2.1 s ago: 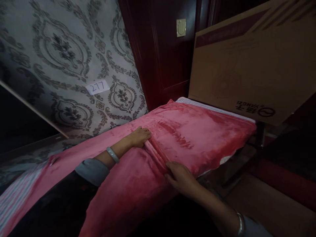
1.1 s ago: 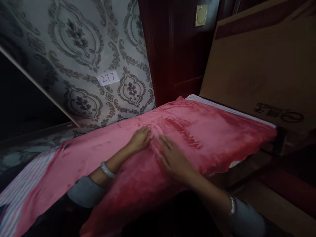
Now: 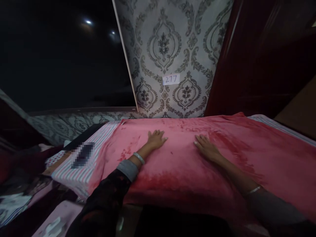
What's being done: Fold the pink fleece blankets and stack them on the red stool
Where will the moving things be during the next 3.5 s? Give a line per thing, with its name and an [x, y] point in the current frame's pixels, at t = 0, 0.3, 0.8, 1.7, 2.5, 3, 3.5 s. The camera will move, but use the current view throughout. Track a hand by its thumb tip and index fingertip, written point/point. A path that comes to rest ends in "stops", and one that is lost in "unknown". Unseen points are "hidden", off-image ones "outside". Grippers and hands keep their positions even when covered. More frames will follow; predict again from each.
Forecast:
left hand: [167, 138]/[164, 132] [155, 138]/[152, 133] [155, 137]/[153, 133] [157, 164]/[156, 152] [202, 192]/[206, 173] [215, 197]/[223, 180] [204, 196]/[207, 178]
right hand: [193, 142]/[194, 136] [189, 138]/[191, 134] [191, 139]/[193, 135] [198, 169]/[198, 156] [199, 146]/[196, 139] [194, 141]/[194, 135] unknown

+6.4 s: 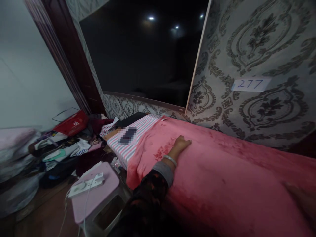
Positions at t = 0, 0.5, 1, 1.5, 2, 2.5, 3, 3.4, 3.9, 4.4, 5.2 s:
folded pink fleece blanket: [222, 178] [240, 171] [220, 167] [223, 163] [216, 161] [218, 163] [220, 164] [219, 163] [220, 163] [217, 161] [213, 158]
left hand: [192, 141]/[184, 136] [200, 122]/[196, 121] [171, 153]/[174, 151] [188, 169]/[194, 164] [273, 227]/[290, 224] outside/[303, 232] outside [280, 233]/outside [277, 229]/outside [282, 232]/outside [274, 204]/[288, 218]

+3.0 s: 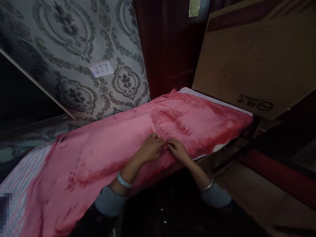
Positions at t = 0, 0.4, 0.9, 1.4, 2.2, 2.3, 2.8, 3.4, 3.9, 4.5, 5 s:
folded pink fleece blanket: [120, 145] [119, 144] [119, 144] [118, 145] [118, 144] [118, 144] [114, 145] stops
left hand: [161, 149]/[166, 148] [154, 151]/[159, 148] [153, 151]/[157, 148] [153, 150]/[157, 147] [151, 139]/[157, 139] [150, 139]/[156, 140] [145, 136]/[149, 134] [145, 137]/[151, 134] [145, 139]/[152, 135] [146, 139]/[154, 135] [147, 139]/[155, 135]
right hand: [167, 145]/[163, 145] [165, 144]/[161, 145] [163, 144]/[159, 141] [160, 136]/[155, 132] [160, 139]/[154, 133] [160, 139]/[154, 132] [156, 131]/[150, 127] [158, 134]/[153, 132] [154, 136]/[150, 133] [158, 142]/[156, 139] [163, 146]/[159, 146]

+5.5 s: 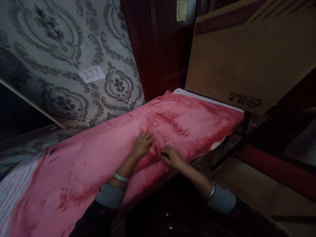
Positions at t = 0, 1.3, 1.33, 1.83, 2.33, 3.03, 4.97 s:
left hand: [149, 143]/[155, 141] [142, 158]/[147, 148] [143, 159]/[148, 148] [148, 160]/[153, 150] [151, 161]/[156, 153] [152, 160]/[155, 152] unknown
right hand: [162, 157]/[160, 158] [156, 142]/[155, 144] [156, 141]/[155, 143] [150, 140]/[151, 142] [148, 137]/[149, 134] unknown

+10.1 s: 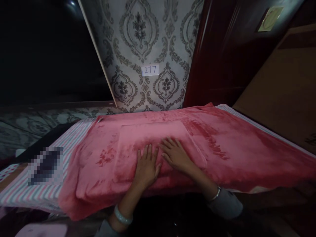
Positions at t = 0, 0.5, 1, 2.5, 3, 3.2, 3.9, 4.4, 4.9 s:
left hand: [159, 163]/[157, 148] [159, 162]/[157, 149] [158, 163]/[157, 149] [141, 153]/[138, 141] [140, 153]/[134, 140] [140, 152]/[135, 142] [138, 150]/[134, 141] [138, 149]/[134, 140] [145, 160]/[145, 147]
right hand: [163, 154]/[158, 146] [166, 149]/[163, 138] [164, 133]/[165, 125] [159, 127]/[161, 124] [130, 141]/[126, 135] [131, 134]/[130, 130] [171, 124]/[172, 120] [169, 137]/[172, 128] [178, 166]/[173, 149]

